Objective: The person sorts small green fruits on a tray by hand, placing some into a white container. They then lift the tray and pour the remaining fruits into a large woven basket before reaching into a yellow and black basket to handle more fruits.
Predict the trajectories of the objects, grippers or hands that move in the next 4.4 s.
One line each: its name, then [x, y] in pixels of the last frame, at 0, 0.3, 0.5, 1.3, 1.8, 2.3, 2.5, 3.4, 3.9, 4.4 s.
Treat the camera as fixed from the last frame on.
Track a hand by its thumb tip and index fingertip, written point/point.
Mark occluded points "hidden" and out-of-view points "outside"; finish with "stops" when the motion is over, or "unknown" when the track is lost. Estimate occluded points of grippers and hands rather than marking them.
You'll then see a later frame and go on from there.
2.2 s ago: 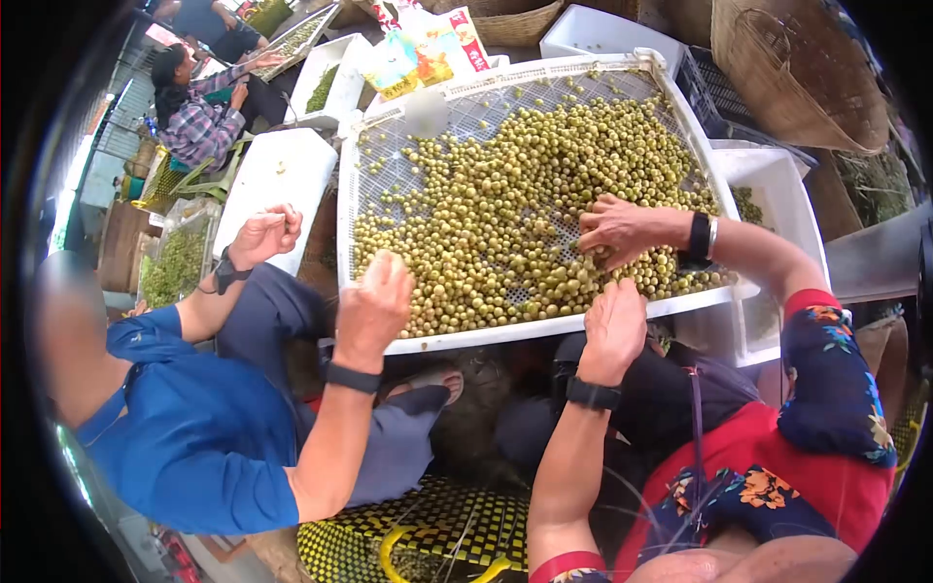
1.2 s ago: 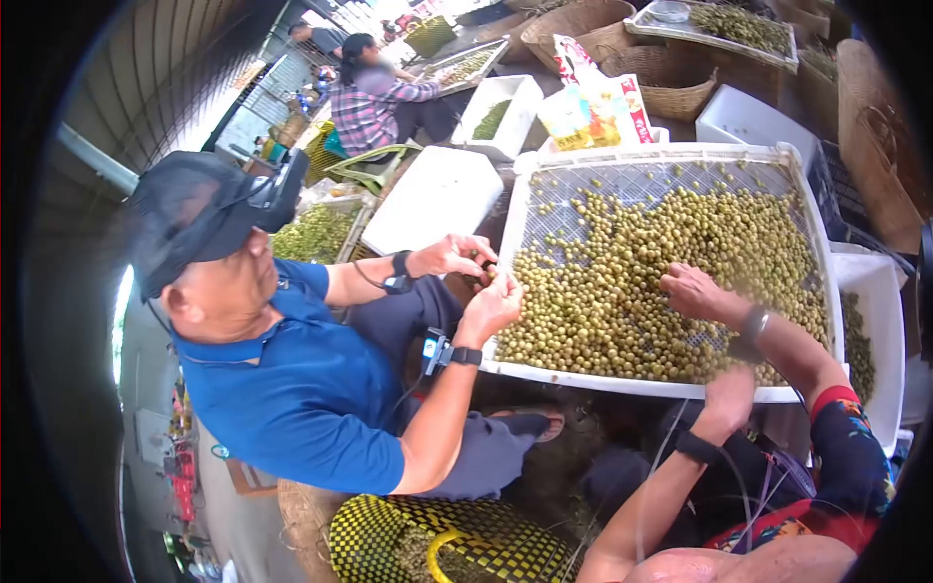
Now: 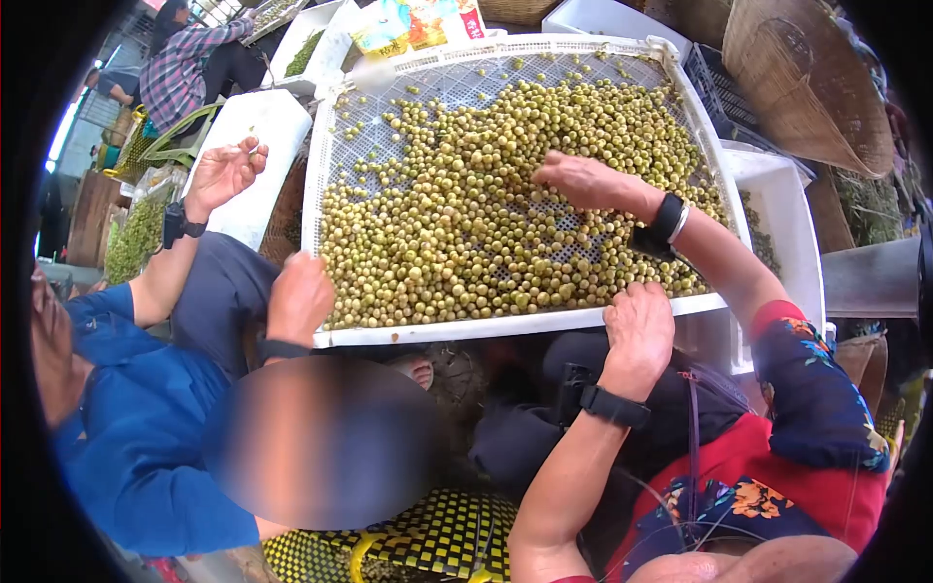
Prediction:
left hand: [652, 308]/[645, 300] [653, 310]/[647, 300] [652, 313]/[647, 299] [649, 303]/[645, 298] [584, 257]/[612, 254] [609, 263]/[628, 276] [611, 259]/[630, 274] [648, 267]/[663, 287] [655, 274]/[661, 291] [644, 273]/[653, 291]
right hand: [559, 184]/[542, 184] [570, 227]/[573, 224] [585, 236]/[586, 232] [561, 196]/[565, 195] [602, 264]/[601, 254] [454, 141]/[453, 118] [454, 190]/[443, 166] [503, 117]/[504, 105] [501, 190]/[505, 189] [515, 235]/[514, 225]

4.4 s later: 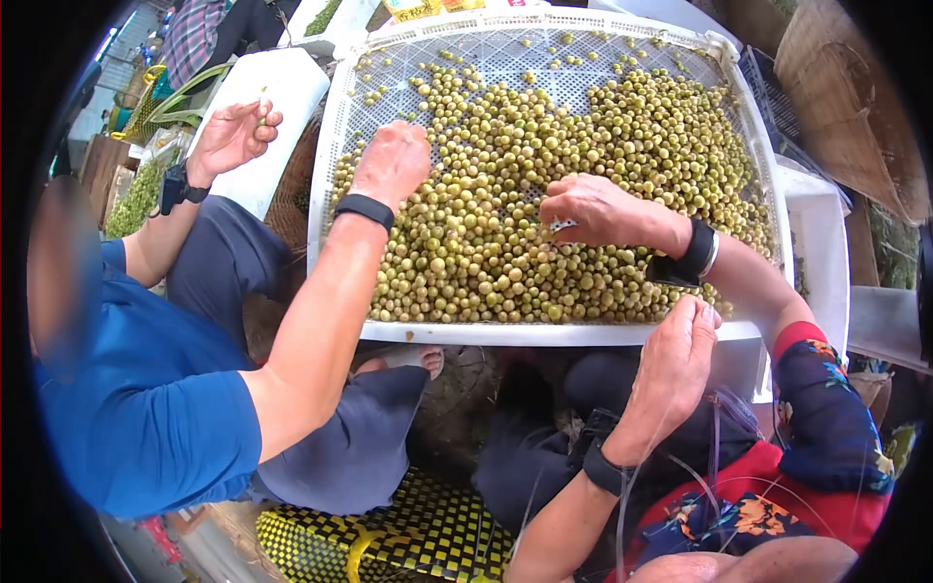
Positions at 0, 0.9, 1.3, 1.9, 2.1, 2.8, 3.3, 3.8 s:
left hand: [706, 307]/[708, 325] [707, 319]/[701, 328] [713, 326]/[702, 332] [752, 415]/[742, 423] [744, 398]/[733, 405] [740, 375]/[728, 377] [734, 366]/[722, 369] [732, 364]/[721, 368]
right hand: [558, 235]/[558, 222] [538, 221]/[540, 219] [554, 222]/[555, 221] [640, 235]/[634, 231] [652, 142]/[646, 139] [646, 144]/[646, 141] [622, 143]/[624, 139] [653, 130]/[657, 128]

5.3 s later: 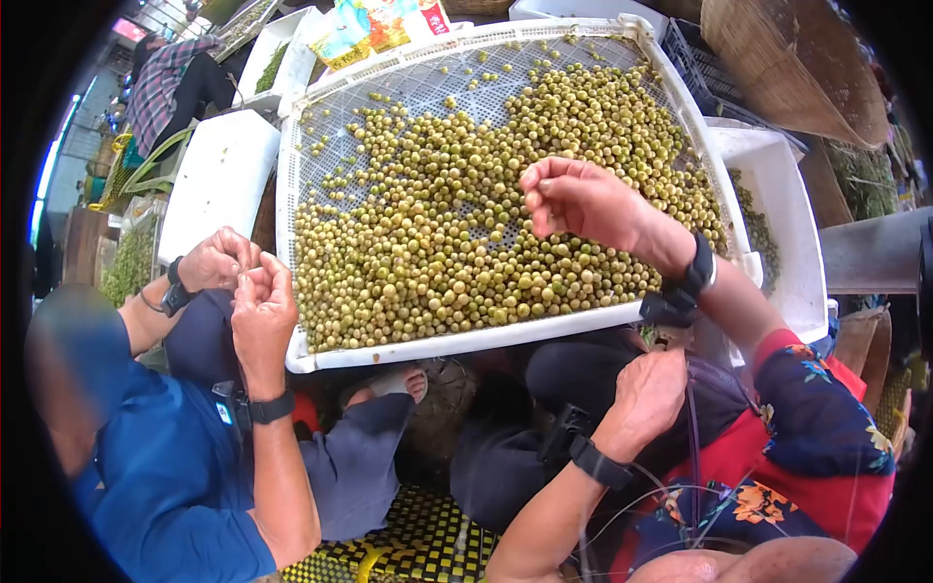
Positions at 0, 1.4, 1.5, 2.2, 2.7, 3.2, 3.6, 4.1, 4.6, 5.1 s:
left hand: [678, 366]/[670, 362] [588, 322]/[602, 331] [545, 313]/[565, 319] [543, 268]/[561, 273] [578, 272]/[588, 279] [615, 265]/[621, 277] [620, 274]/[634, 275] [667, 293]/[676, 272] [664, 492]/[670, 475] outside/[598, 579]
right hand: [541, 187]/[523, 187] [608, 279]/[611, 271] [608, 274]/[612, 267] [648, 184]/[645, 184] [557, 68]/[569, 59] [489, 233]/[467, 191] [603, 199]/[575, 191] [655, 241]/[630, 263] [814, 239]/[803, 238] [721, 202]/[712, 182]

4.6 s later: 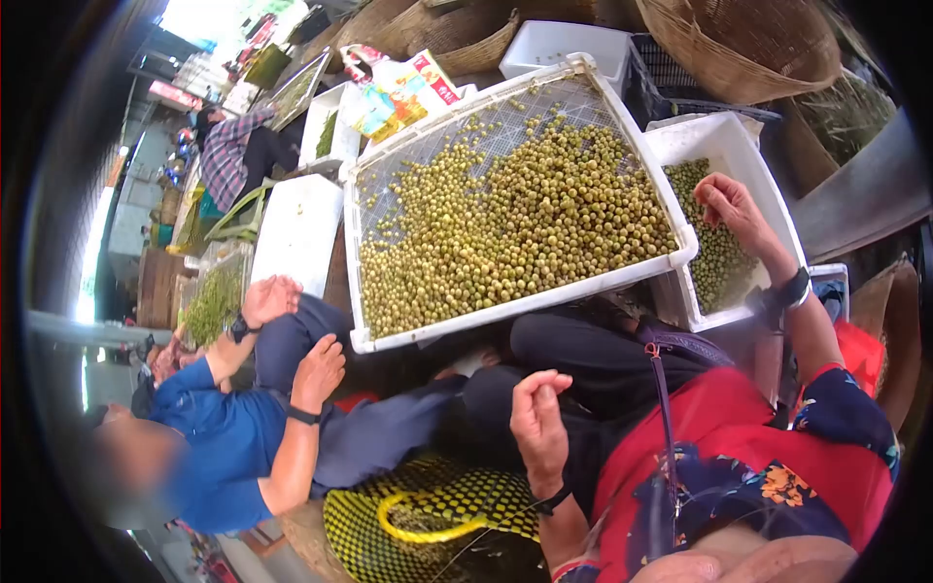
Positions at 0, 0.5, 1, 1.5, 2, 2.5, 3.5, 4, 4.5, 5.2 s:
yellow and black woven basket: [430, 517] [430, 517] [450, 536] [452, 546] [468, 551] [455, 566] [441, 575] [443, 573] outside outside
left hand: [546, 385]/[553, 375] [548, 505]/[546, 499] [559, 548]/[538, 559] [550, 546]/[540, 554] [554, 553]/[547, 555] [593, 568]/[585, 569] outside outside outside outside
right hand: [701, 193]/[696, 196] [657, 191]/[643, 177] [577, 240]/[560, 235] [486, 431]/[470, 429] [512, 578]/[512, 578] [542, 575]/[538, 575] [550, 565]/[543, 567] [551, 564]/[544, 567] [504, 568]/[498, 568] [450, 540]/[436, 521]

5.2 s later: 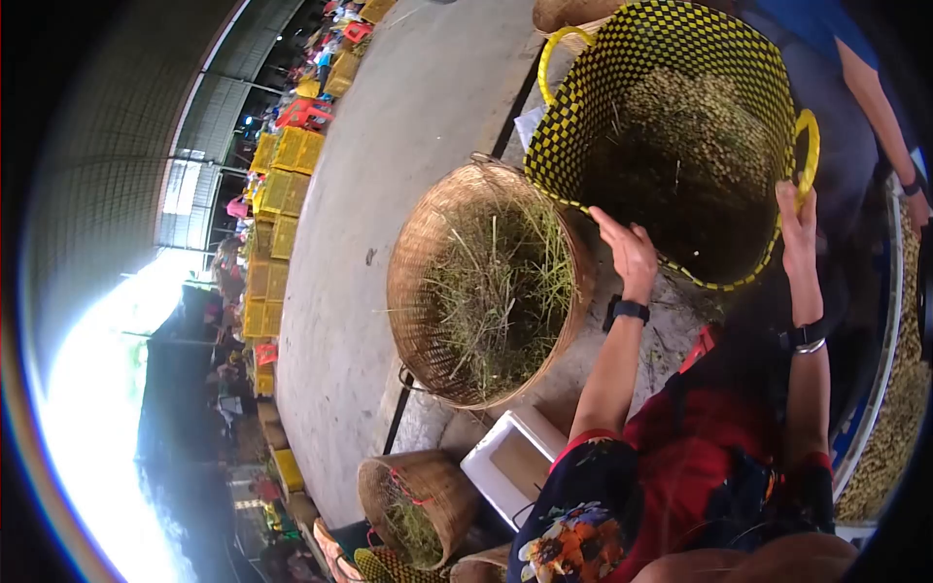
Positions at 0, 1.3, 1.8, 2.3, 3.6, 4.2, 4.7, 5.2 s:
yellow and black woven basket: [668, 146] [677, 158] [682, 148] [708, 150] [694, 140] [693, 142] [686, 137] [686, 137]
wicker basket of green stems: [488, 284] [485, 329] [475, 337] stops
left hand: [631, 221]/[588, 206] [553, 394]/[540, 395] [691, 325]/[701, 281] [690, 291]/[701, 275] [738, 287]/[737, 269] [721, 285]/[715, 277] [653, 279]/[624, 261] [625, 234]/[625, 231]
right hand: [787, 187]/[795, 176] [555, 315]/[570, 301] [684, 279]/[679, 279] [740, 262]/[741, 251] [728, 267]/[694, 271] [705, 269]/[712, 256] [730, 265]/[702, 249] [767, 246]/[741, 242]

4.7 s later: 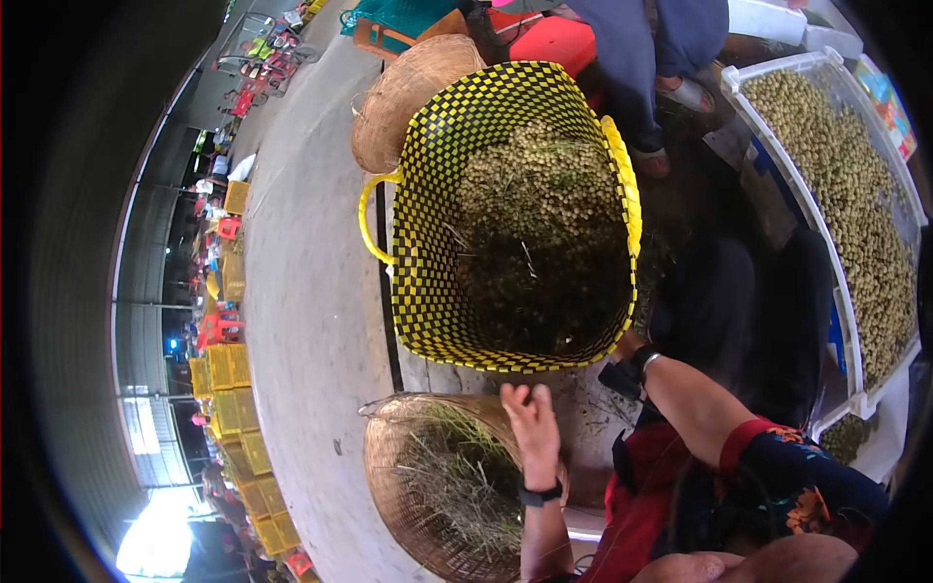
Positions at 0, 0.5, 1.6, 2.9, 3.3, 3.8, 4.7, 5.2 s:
yellow and black woven basket: [513, 222] [510, 226] [517, 221] [496, 265] [492, 273] [489, 275] [493, 272] [501, 261]
left hand: [543, 386]/[514, 381] [508, 348]/[508, 343] [466, 341]/[466, 340] [582, 397]/[575, 398] [582, 399]/[577, 400] [574, 400]/[572, 396] [517, 415]/[512, 408] [510, 392]/[514, 375]
right hand: [617, 307]/[588, 306] [635, 273]/[612, 284] [569, 338]/[573, 324] [570, 456]/[565, 462] [582, 444]/[573, 450] [587, 444]/[578, 451] [590, 424]/[581, 431] [611, 376]/[598, 365]

